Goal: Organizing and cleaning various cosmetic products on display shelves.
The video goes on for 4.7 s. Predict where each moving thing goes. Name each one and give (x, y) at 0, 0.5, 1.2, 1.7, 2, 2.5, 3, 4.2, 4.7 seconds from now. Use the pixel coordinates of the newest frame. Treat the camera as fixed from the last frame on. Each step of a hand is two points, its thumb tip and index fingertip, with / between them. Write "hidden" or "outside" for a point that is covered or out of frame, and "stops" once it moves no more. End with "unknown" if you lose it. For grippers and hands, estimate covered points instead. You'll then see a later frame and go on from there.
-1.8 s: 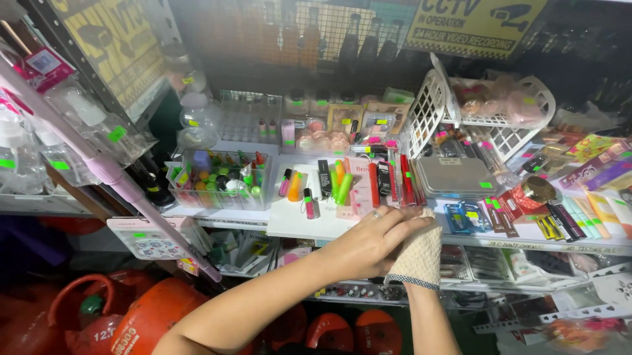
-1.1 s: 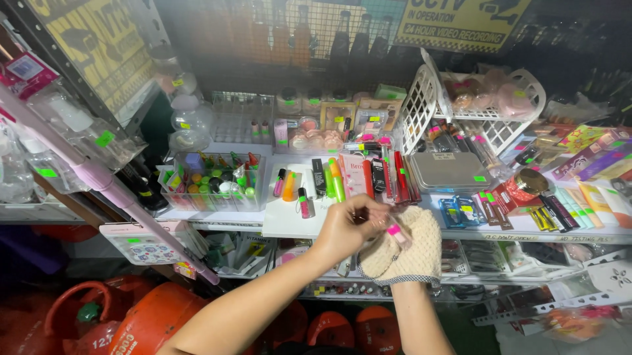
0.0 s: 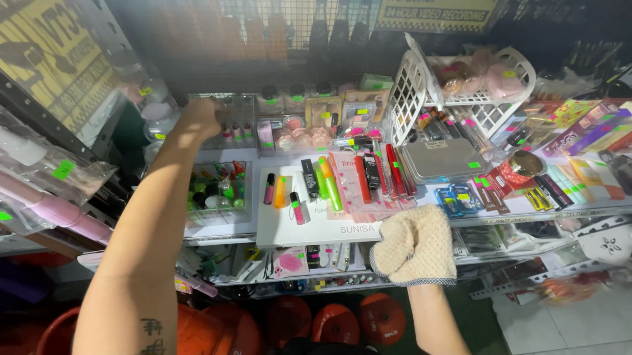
white rectangular lipstick box: (297, 182) (297, 182) (301, 180) (328, 211) (345, 231) (376, 266) (365, 257) (191, 116) (215, 127)
left hand: (214, 123)/(224, 110) (291, 208)/(289, 161) (307, 204)/(297, 145) (364, 277)/(379, 240) (364, 288)/(377, 249) (377, 292)/(371, 241) (356, 255)/(352, 242) (191, 117)/(191, 94) (212, 132)/(221, 119)
right hand: (413, 210)/(407, 226) (394, 208)/(385, 208) (400, 211)/(387, 214) (355, 263)/(361, 242) (360, 253)/(367, 250) (372, 245)/(371, 244) (387, 234)/(381, 237) (401, 248)/(403, 244) (371, 267)/(379, 259)

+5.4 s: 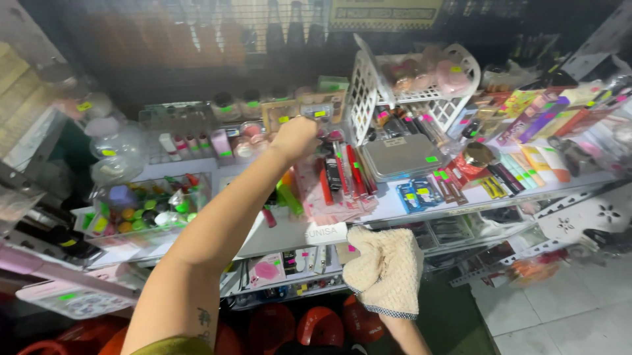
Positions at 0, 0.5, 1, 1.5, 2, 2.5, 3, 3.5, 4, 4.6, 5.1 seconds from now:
black cosmetic box with white label: (333, 174) (342, 165) (343, 191) (343, 223) (344, 262) (218, 144) (138, 133) (142, 138) (143, 144) (157, 148) (147, 141)
left hand: (316, 141)/(313, 137) (339, 189)/(331, 141) (362, 279)/(368, 223) (349, 304)/(359, 249) (336, 274)/(334, 234) (216, 152)/(213, 122) (138, 133)/(145, 121) (145, 148)/(151, 131) (143, 149)/(147, 134) (151, 149)/(154, 134) (273, 205)/(278, 143)
right hand: (362, 251)/(365, 237) (389, 227)/(376, 220) (342, 251)/(347, 227) (346, 239)/(347, 236) (330, 262)/(338, 240) (343, 227)/(339, 234) (342, 218)/(338, 223) (397, 278)/(393, 281) (408, 295)/(403, 296) (347, 236)/(341, 237) (354, 234)/(346, 230)

